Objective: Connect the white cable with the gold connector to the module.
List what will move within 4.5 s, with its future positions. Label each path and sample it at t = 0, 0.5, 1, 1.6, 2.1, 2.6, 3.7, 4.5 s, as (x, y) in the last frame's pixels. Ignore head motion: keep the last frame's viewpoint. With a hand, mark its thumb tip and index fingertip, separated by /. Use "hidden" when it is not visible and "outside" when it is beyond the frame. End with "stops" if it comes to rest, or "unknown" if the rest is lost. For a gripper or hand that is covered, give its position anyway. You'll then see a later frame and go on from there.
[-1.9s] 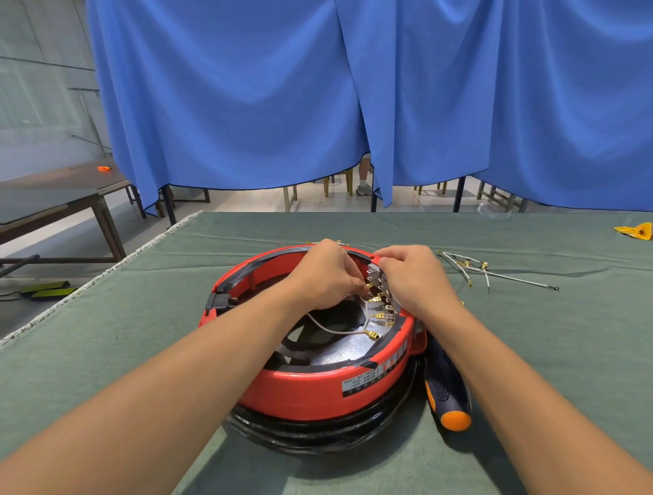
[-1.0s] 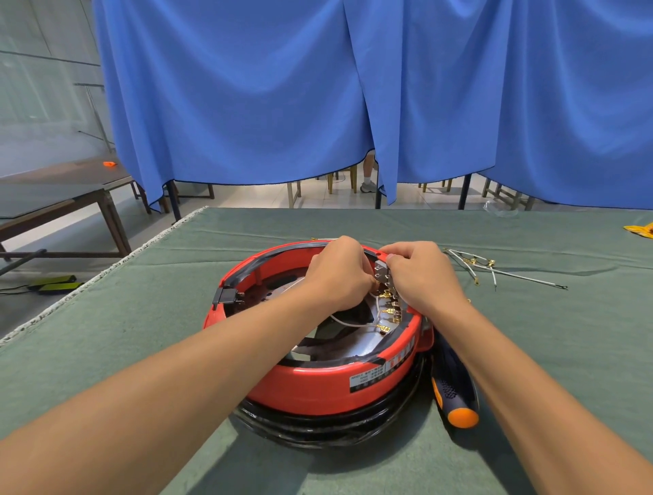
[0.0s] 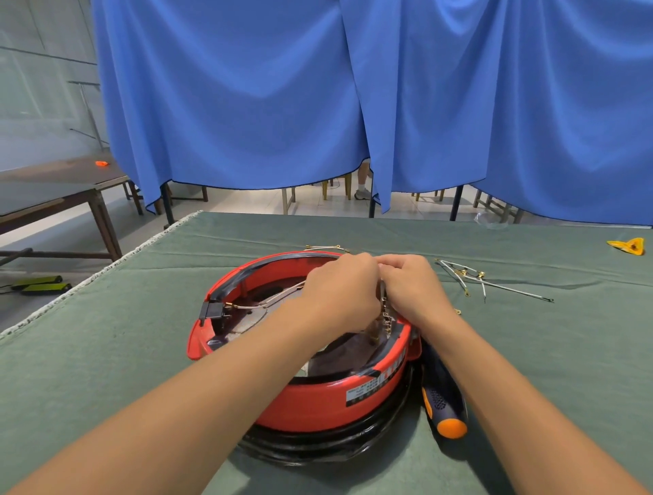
left hand: (368, 291)/(367, 291) (363, 299)/(367, 296) (360, 295)/(364, 292) (357, 290)/(358, 281) (359, 288)/(360, 282) (359, 290)/(363, 292) (363, 288)/(363, 288) (363, 295)/(363, 302)
right hand: (378, 267)/(358, 264) (380, 267)/(362, 264) (378, 264)/(360, 263) (379, 262)/(363, 261) (380, 264)/(362, 262) (379, 265)/(362, 264) (381, 270)/(389, 277) (383, 273)/(387, 280)

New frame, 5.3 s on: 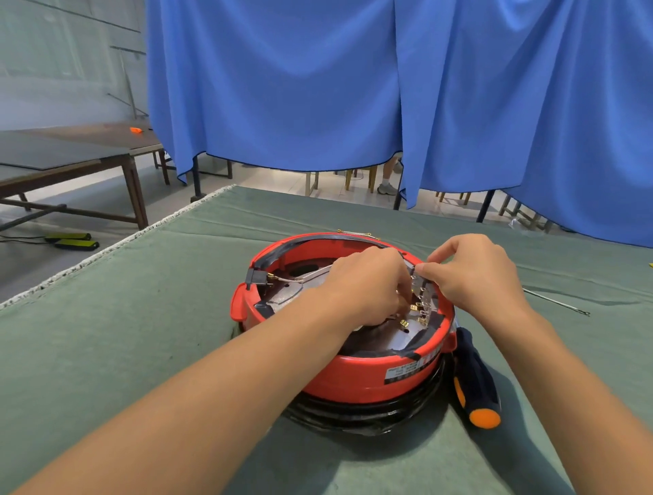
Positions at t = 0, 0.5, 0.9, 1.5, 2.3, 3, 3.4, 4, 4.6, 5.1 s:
left hand: (408, 304)/(412, 299) (397, 290)/(407, 289) (399, 285)/(404, 278) (399, 285)/(403, 279) (399, 289)/(403, 283) (410, 305)/(408, 303) (406, 297)/(412, 297) (406, 294)/(414, 296) (406, 292)/(418, 293) (412, 304)/(420, 302)
right hand: (417, 264)/(426, 276) (412, 260)/(424, 268) (411, 257)/(423, 266) (411, 260)/(424, 269) (408, 285)/(445, 310) (408, 285)/(444, 311) (409, 285)/(443, 314) (413, 283)/(446, 310) (413, 284)/(445, 312) (415, 267)/(437, 299)

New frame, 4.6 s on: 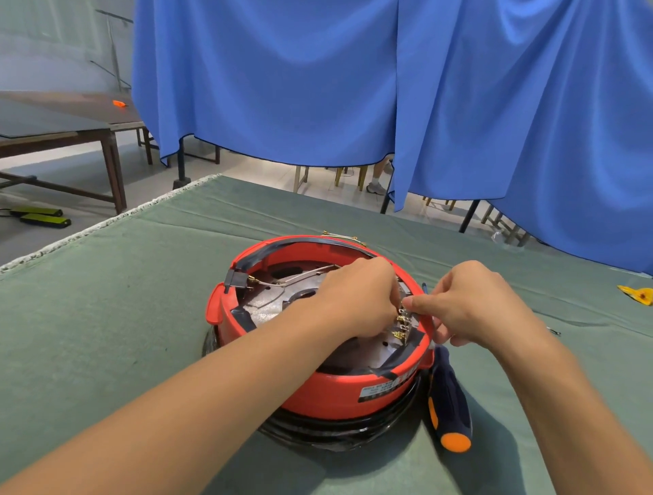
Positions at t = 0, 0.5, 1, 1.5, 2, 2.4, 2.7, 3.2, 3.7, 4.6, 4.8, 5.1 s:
round red and black appliance base: (319, 336) (319, 336) (319, 336) (319, 336) (319, 336) (319, 336) (319, 336) (319, 336) (319, 336) (319, 336) (319, 336) (345, 329)
left hand: (391, 305)/(402, 306) (395, 317)/(403, 316) (393, 311)/(397, 308) (395, 313)/(396, 311) (396, 306)/(395, 312) (391, 310)/(394, 316) (389, 306)/(391, 309) (391, 302)/(392, 301) (389, 313)/(394, 319) (384, 315)/(392, 325) (388, 303)/(391, 309) (294, 262)/(303, 270)
right hand: (398, 298)/(427, 329) (401, 280)/(421, 314) (403, 301)/(416, 322) (405, 296)/(419, 319) (412, 295)/(422, 316) (410, 296)/(423, 319) (406, 296)/(423, 319) (404, 292)/(419, 316) (407, 299)/(426, 308) (415, 294)/(432, 304) (412, 290)/(423, 298) (435, 287)/(447, 292)

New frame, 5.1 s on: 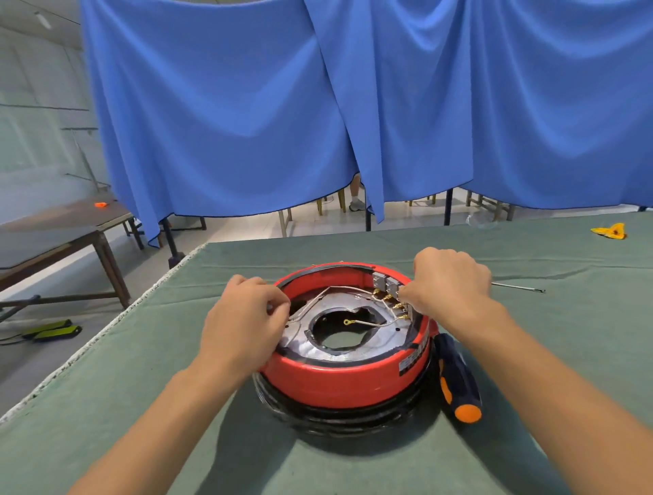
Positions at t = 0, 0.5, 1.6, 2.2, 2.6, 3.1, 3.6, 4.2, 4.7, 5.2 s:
round red and black appliance base: (345, 345) (345, 342) (353, 344) (351, 345) (351, 345) (351, 345) (349, 349) (317, 355) (326, 330) (326, 330)
long bent white cable with gold connectors: (329, 289) (305, 302) (289, 317) (285, 316) (283, 317) (281, 316) (311, 285) stops
left hand: (282, 300)/(292, 305) (269, 307)/(274, 288) (274, 299)/(281, 283) (273, 298)/(281, 284) (274, 299)/(282, 286) (274, 299)/(284, 285) (276, 299)/(287, 289) (409, 302)/(410, 312) (407, 284)/(411, 284) (390, 280)/(406, 284)
right hand: (411, 283)/(420, 285) (292, 307)/(283, 309) (287, 315)/(285, 322) (287, 311)/(283, 318) (285, 313)/(281, 318) (284, 311)/(279, 318) (327, 279)/(323, 289) (403, 270)/(395, 272) (450, 281)/(460, 280) (450, 268)/(451, 282)

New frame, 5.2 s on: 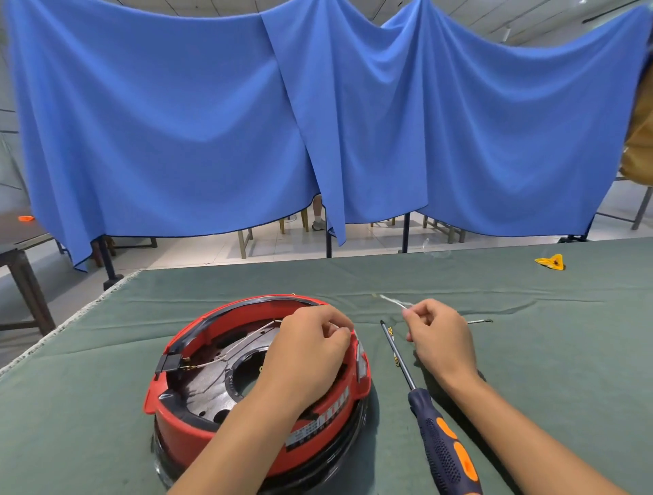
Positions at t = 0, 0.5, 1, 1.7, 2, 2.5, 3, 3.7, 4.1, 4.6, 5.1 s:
branched white cable with several gold connectors: (401, 304) (309, 310) (293, 302) (235, 276) (264, 298) (271, 330) (271, 352) hidden hidden hidden (245, 385)
long straight white cable with gold connector: (473, 322) (473, 322) (473, 322) (473, 322) (473, 322) (473, 322) (473, 322) (473, 322) (422, 318) (401, 309) (341, 328)
left hand: (340, 327)/(357, 332) (291, 278)/(301, 287) (299, 290)/(295, 281) (259, 246)/(255, 249) (274, 276)/(281, 289) (282, 316)/(294, 321) (281, 335)/(288, 342) (302, 342)/(312, 354) (315, 337)/(321, 347) (312, 323)/(321, 333) (317, 292)/(327, 291)
right hand: (407, 307)/(407, 322) (339, 319)/(339, 322) (350, 302)/(345, 301) (345, 308)/(334, 310) (339, 336)/(342, 320) (335, 339)/(336, 322) (335, 337)/(337, 320) (381, 302)/(381, 304) (433, 315)/(426, 310) (402, 304)/(402, 314) (320, 298)/(308, 314)

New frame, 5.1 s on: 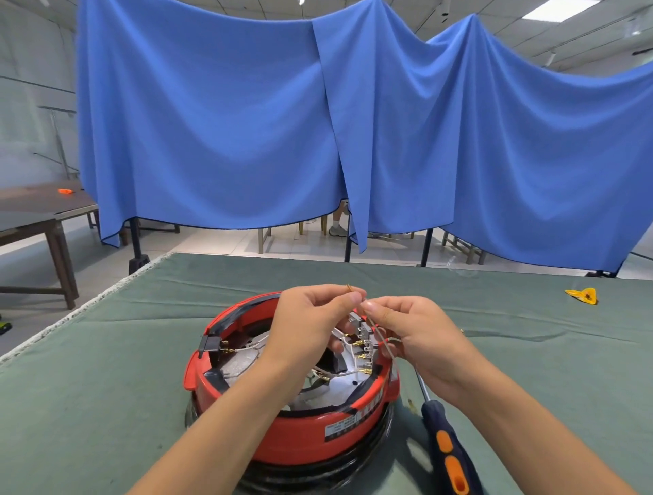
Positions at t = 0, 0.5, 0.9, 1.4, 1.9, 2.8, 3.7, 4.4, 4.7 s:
long straight white cable with gold connector: (377, 332) (357, 379) (301, 370) (286, 357) (302, 349) (312, 354) (319, 352) hidden hidden
short white cable with gold connectors: (456, 332) (456, 332) (456, 332) (456, 332) (456, 332) (456, 332) (456, 332) (449, 331) (439, 350)
left hand: (357, 295)/(366, 295) (366, 300)/(370, 311) (358, 305)/(363, 318) (327, 320)/(330, 329) (336, 331)/(338, 338) (341, 328)/(345, 334) (341, 324)/(345, 338) (347, 305)/(341, 313) (347, 317)/(342, 324)
right hand: (358, 301)/(345, 314) (371, 296)/(359, 297) (355, 297)/(355, 306) (363, 316)/(351, 308) (363, 314)/(350, 311) (363, 311)/(364, 299) (362, 310)/(366, 304) (451, 341)/(451, 334) (463, 368)/(458, 365)

